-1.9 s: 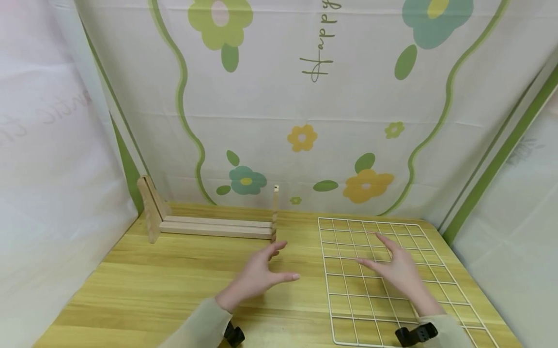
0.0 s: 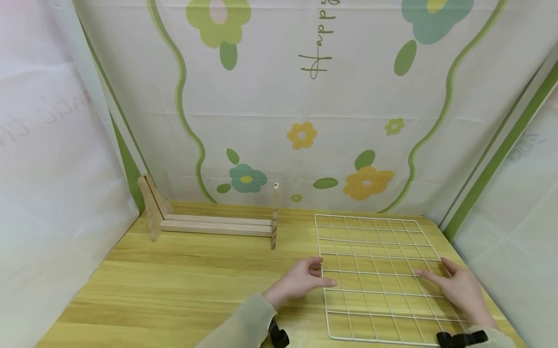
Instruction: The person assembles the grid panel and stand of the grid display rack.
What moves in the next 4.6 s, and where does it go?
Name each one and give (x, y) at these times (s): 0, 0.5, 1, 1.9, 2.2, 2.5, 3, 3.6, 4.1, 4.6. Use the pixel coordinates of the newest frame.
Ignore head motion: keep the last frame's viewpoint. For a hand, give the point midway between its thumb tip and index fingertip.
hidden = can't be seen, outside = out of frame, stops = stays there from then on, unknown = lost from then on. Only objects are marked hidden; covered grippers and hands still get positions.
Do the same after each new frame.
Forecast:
white wire grid panel: (386, 269) (377, 266) (373, 265) (370, 257) (371, 255) (371, 256) (371, 256) (374, 251) (377, 242) (379, 234)
left hand: (330, 274) (318, 264) (313, 269) (307, 255) (307, 253) (307, 253) (306, 254) (308, 248) (309, 241) (309, 234)
right hand: (438, 265) (429, 265) (422, 264) (441, 263) (442, 262) (442, 263) (443, 263) (448, 259) (454, 253) (456, 247)

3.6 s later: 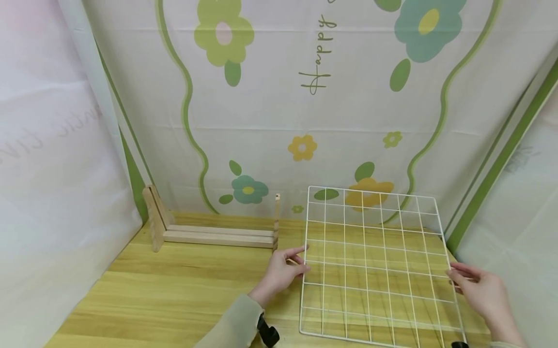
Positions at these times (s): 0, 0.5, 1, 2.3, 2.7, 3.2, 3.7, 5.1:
white wire grid panel: (377, 261) (379, 252) (381, 244) (384, 242) stops
left hand: (310, 258) (311, 251) stops
right hand: (453, 270) (458, 264) (460, 257) (467, 249) (488, 241) (465, 237) (445, 234) (430, 224)

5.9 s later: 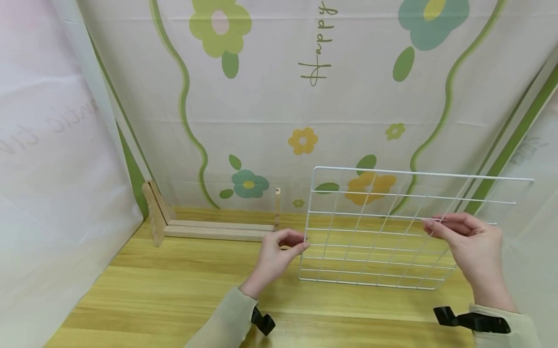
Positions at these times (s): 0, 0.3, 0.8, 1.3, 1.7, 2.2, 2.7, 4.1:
white wire grid panel: (388, 240) (388, 242) (384, 245) (378, 251) (374, 256) stops
left hand: (309, 244) (309, 245) (302, 250) (294, 257) (287, 262) (273, 251) (226, 226) (145, 211)
right hand: (434, 223) (436, 223) (433, 229) (428, 237) (424, 243) stops

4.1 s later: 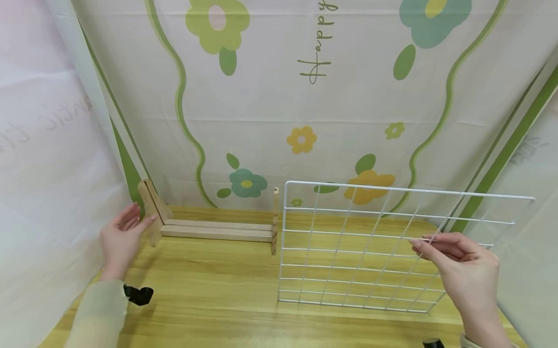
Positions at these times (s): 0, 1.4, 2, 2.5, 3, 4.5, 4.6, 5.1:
wooden rack stand: (216, 230) (216, 230) (216, 230) (222, 229) (232, 232) (273, 240) (275, 241) (289, 247)
left hand: (141, 211) (139, 191) (137, 193) (144, 194) (155, 196) (201, 203) (204, 204) (221, 210)

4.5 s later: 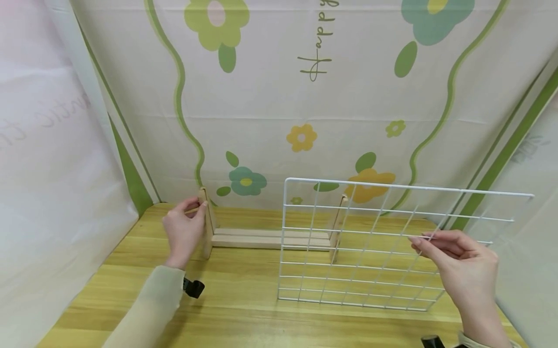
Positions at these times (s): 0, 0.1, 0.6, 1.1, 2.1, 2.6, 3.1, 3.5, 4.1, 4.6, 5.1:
wooden rack stand: (272, 239) (275, 240) (289, 245) (299, 248) (314, 254) stops
left hand: (200, 202) (204, 202) (220, 208) (232, 212) (248, 217) (247, 218) (249, 209) stops

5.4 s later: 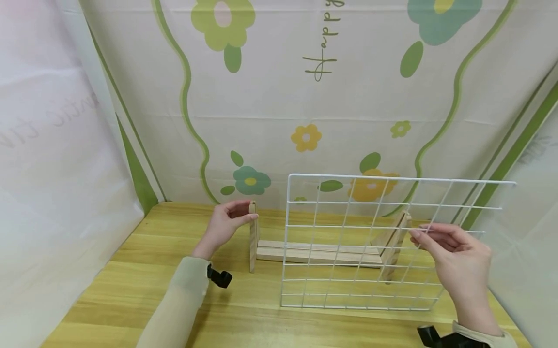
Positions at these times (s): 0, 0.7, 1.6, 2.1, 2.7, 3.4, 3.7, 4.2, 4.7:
white wire grid panel: (371, 252) (370, 248) (367, 242) (366, 240) (359, 225) (357, 209) (353, 205) (352, 197) (352, 193)
right hand: (421, 232) (418, 227) (409, 219) (408, 216) (401, 200) (398, 183) (395, 180) (394, 170) (393, 166)

